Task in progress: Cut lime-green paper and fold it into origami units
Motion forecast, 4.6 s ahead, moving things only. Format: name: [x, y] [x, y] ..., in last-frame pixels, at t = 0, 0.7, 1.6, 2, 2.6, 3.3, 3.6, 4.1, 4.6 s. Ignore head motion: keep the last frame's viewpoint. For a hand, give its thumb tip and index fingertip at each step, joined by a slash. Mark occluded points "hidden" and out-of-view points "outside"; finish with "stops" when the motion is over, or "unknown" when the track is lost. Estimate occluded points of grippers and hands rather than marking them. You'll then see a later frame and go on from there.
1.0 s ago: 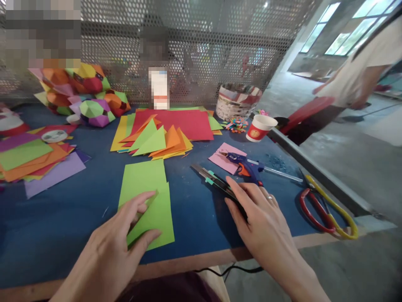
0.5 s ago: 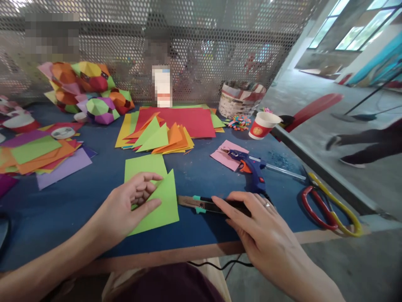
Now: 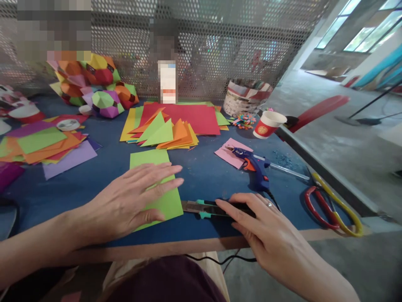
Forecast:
black and teal utility knife: [221, 211] [223, 221] [220, 227] [218, 230] [212, 236] [206, 240] [200, 241] [189, 240] [180, 242]
left hand: [164, 214]/[181, 182] [165, 216]/[189, 200] stops
right hand: [249, 218]/[217, 202] [232, 232]/[219, 212] [228, 236]/[216, 218] [224, 240]/[213, 222] [217, 243]/[208, 226] [207, 246]/[199, 227] [199, 245]/[191, 227] [187, 246]/[181, 228] [178, 248]/[172, 230]

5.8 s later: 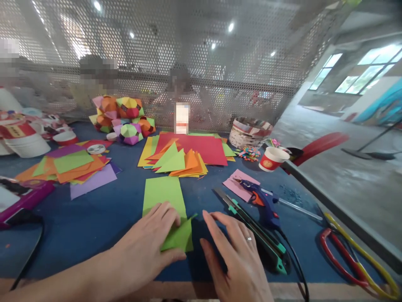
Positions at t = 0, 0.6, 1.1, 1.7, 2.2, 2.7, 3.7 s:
lime-green paper sheet: [165, 203] [160, 191] [160, 191] [141, 208] [139, 209] [143, 207] [160, 238]
folded lime-green paper triangle: [178, 237] [167, 159] [171, 150] [170, 156] stops
left hand: [180, 251]/[175, 236] [180, 166]/[173, 155] [179, 151]/[174, 139] [148, 187]/[147, 176] [132, 183]/[132, 176] [140, 195]/[138, 180] [139, 301]/[153, 236]
right hand: [210, 238]/[203, 214] [191, 249]/[177, 232] [159, 255]/[147, 238] [130, 282]/[134, 239] [124, 294]/[134, 239] [120, 299]/[134, 239] [179, 262]/[165, 251]

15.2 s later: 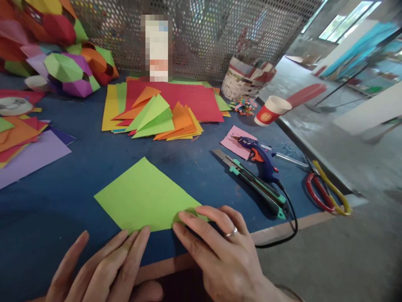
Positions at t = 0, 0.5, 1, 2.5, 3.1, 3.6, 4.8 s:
lime-green paper sheet: [147, 199] [148, 200] [152, 203] [160, 215] [163, 219] [162, 224] [155, 205]
right hand: [197, 237]/[174, 226] [239, 234]/[214, 219] [214, 225]/[211, 194] [198, 259]/[196, 213] [201, 239]/[177, 220] [201, 240]/[173, 233] [183, 208]/[189, 169]

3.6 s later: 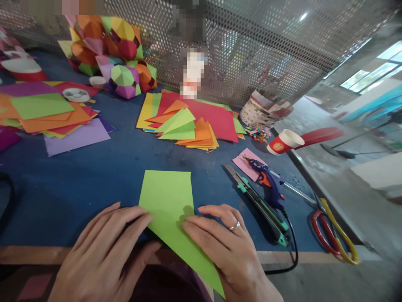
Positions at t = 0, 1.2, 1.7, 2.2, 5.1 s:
lime-green paper sheet: [173, 215] [170, 198] [168, 198] stops
left hand: [147, 238]/[155, 218] [142, 217]/[139, 219] [141, 220]/[144, 217] [140, 246]/[164, 226] unknown
right hand: [207, 237]/[183, 224] [193, 207]/[206, 173] [190, 203]/[203, 170] [189, 203]/[202, 171] [163, 235]/[150, 220]

